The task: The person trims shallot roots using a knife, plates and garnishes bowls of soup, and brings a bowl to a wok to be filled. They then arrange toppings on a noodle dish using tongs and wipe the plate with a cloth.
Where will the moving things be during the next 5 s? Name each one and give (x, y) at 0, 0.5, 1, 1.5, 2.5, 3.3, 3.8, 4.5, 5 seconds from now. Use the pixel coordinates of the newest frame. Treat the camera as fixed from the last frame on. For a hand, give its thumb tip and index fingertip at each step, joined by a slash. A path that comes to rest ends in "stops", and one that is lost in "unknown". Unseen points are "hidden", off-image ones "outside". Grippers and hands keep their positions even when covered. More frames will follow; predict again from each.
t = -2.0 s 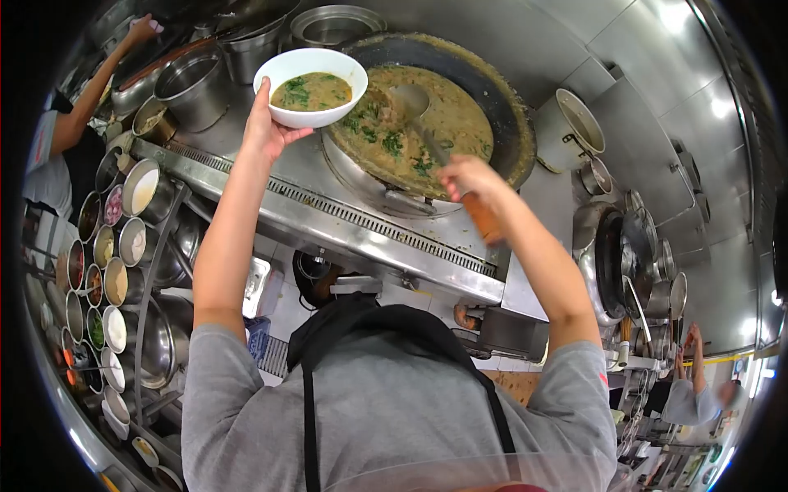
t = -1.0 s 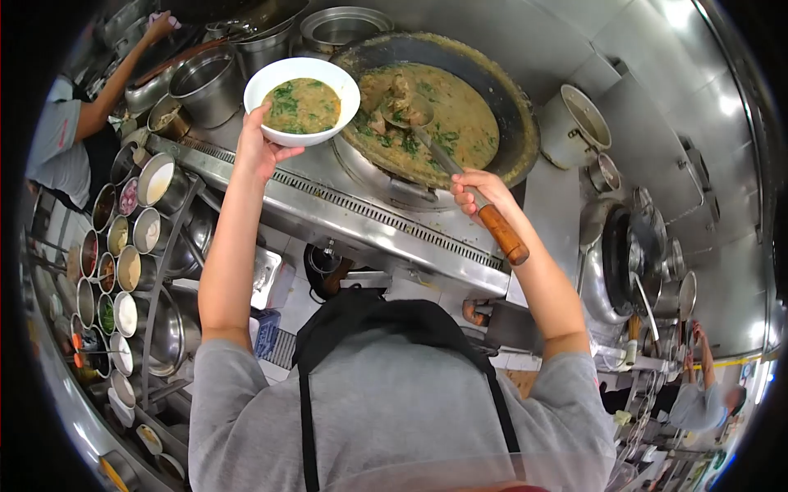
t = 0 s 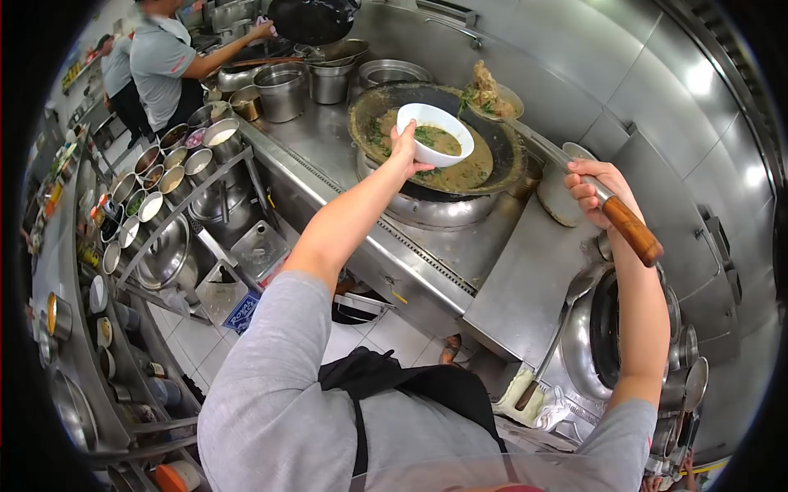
white bowl of meat and greens soup: (435, 135) (439, 121) (418, 117) (351, 136) outside hidden hidden hidden hidden
metal ladle with wooden handle: (557, 157) (520, 163) (521, 144) (496, 176) hidden hidden hidden hidden hidden
left hand: (414, 117)/(400, 122) (416, 100)/(408, 107) (386, 102)/(400, 114) (313, 127)/(335, 132) unknown
right hand: (573, 158)/(575, 163) (535, 194)/(527, 184) (540, 175)/(536, 155) (505, 195)/(506, 182) (288, 443)/(272, 433) outside outside unknown

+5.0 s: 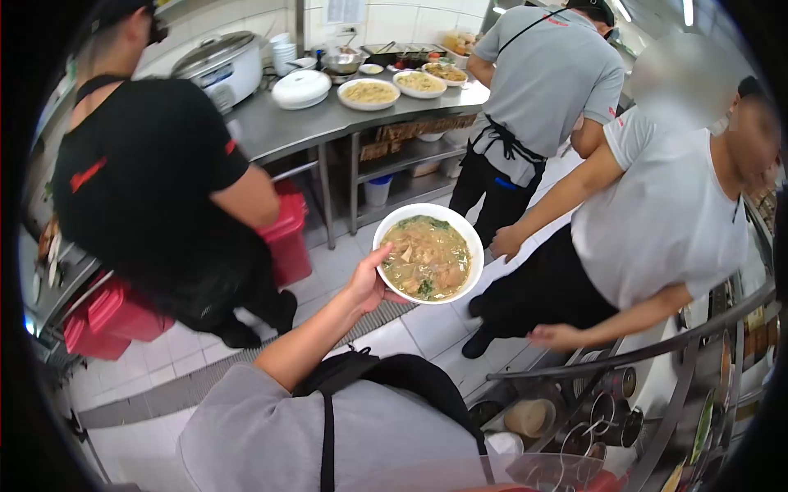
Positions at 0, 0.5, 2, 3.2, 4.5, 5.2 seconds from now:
white bowl of meat and greens soup: (427, 253) (441, 132) (501, 81) (569, 89) (573, 83) hidden
left hand: (389, 240)/(405, 244) (418, 120)/(426, 131) (493, 76)/(494, 81) (561, 80)/(562, 87) (568, 84)/(562, 86) (571, 86)/(566, 88)
right hand: (538, 318)/(530, 327) (519, 272)/(521, 268) (543, 191)/(542, 196) (578, 94)/(574, 94) (580, 85)/(577, 85) (577, 63)/(576, 63)

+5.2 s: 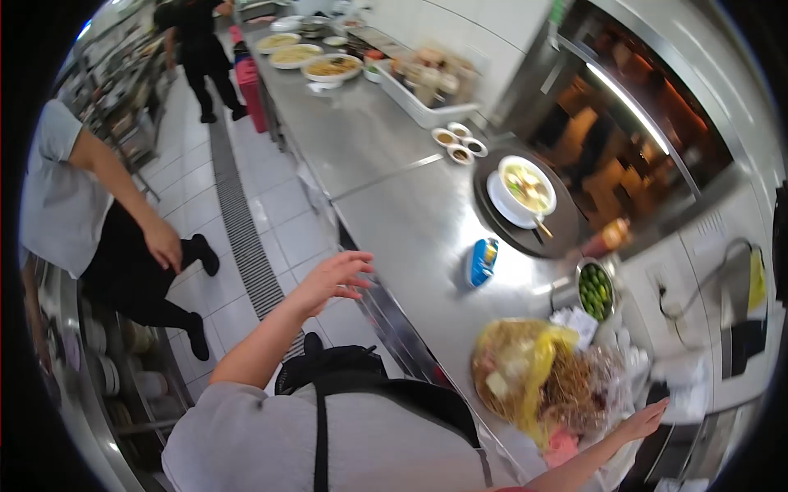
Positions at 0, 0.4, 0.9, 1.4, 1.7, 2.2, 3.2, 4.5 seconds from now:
left hand: (356, 257)/(366, 254) (219, 170)/(232, 167) (194, 114)/(201, 114) (179, 238)/(181, 241) (175, 121)/(176, 124) (275, 23)/(277, 31) (298, 14)/(302, 19) (289, 20)/(295, 23)
right hand: (659, 398)/(662, 395) (388, 193)/(394, 185) (285, 95)/(285, 93) (253, 39)/(253, 39) (260, 28)/(260, 28) (264, 28)/(271, 32) (296, 19)/(304, 26) (305, 26)/(307, 29)

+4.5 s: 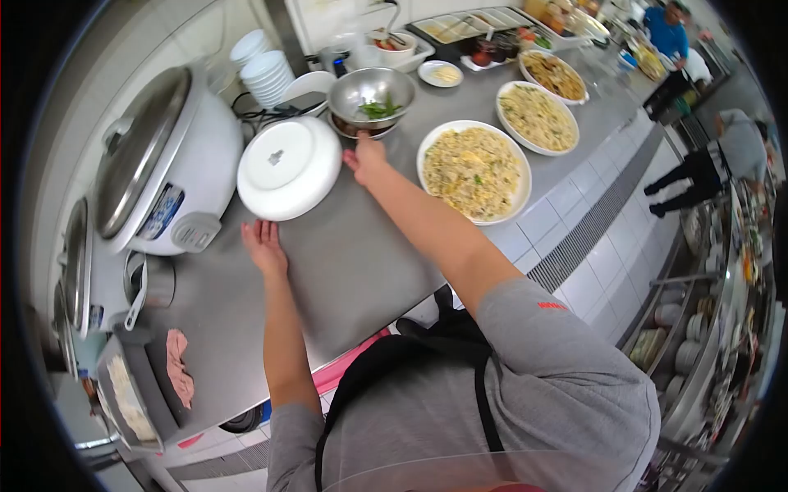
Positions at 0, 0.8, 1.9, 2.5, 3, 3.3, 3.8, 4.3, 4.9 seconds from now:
pink cloth: hidden hidden (659, 67) (659, 67) (659, 69) (678, 89) (682, 104) (702, 145) (650, 135)
left hand: (245, 225)/(244, 219) (567, 167)/(563, 146) (682, 114)/(682, 109) (672, 82)/(670, 78) (678, 76)/(675, 71) (679, 82)/(674, 74) (684, 118)/(680, 118) (707, 158)/(701, 149) (642, 135)/(635, 128)
right hand: (359, 129)/(356, 134) (627, 214)/(617, 220) (642, 266)/(642, 269) (676, 108)/(676, 105) (655, 69)/(654, 65) (673, 81)/(671, 83) (677, 95)/(675, 96) (648, 102)/(648, 99) (595, 97)/(592, 95)

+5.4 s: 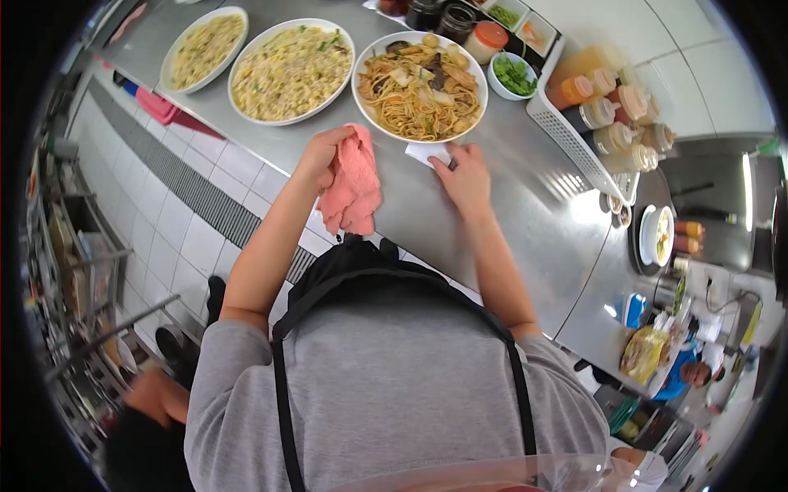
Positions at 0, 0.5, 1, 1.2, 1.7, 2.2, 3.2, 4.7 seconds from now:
pink cloth: (351, 182) (360, 173) (420, 196) (523, 205) (506, 150) (468, 199) (416, 211) (390, 133)
white plate of stir-fried noodles: (419, 87) (419, 87) (419, 87) (419, 87) (433, 117) (450, 118) (481, 146) (481, 146)
white paper slip: (427, 154) (527, 195) (555, 211) stops
left hand: (350, 125)/(360, 130) (384, 112)/(388, 122) (427, 157)/(435, 138) (367, 95)/(361, 87) (381, 74)/(385, 69) (397, 124)/(389, 116) (417, 158)/(440, 160) (413, 112)/(415, 87)
right hand: (441, 155)/(446, 148) (539, 209)/(540, 209) (451, 181)/(446, 168) (569, 189)/(562, 179) (507, 126)/(511, 118) (470, 179)/(474, 168) (433, 197)/(446, 179) (481, 27)/(513, 26)

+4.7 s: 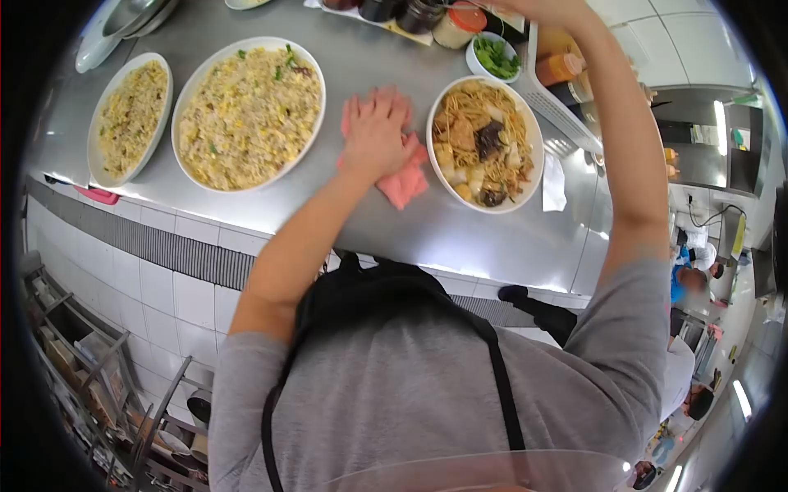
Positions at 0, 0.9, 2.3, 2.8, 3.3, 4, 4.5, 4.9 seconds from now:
metal tongs: hidden (528, 140) (520, 176) (529, 170) (489, 165) (547, 174) (504, 187) (502, 182)
right hand: (502, 37)/(527, 28) (538, 163)/(549, 148) (518, 203)/(524, 184) (546, 186)/(553, 164) (519, 177)/(523, 167) (560, 185)/(564, 159) (521, 204)/(524, 186) (517, 183)/(520, 176)

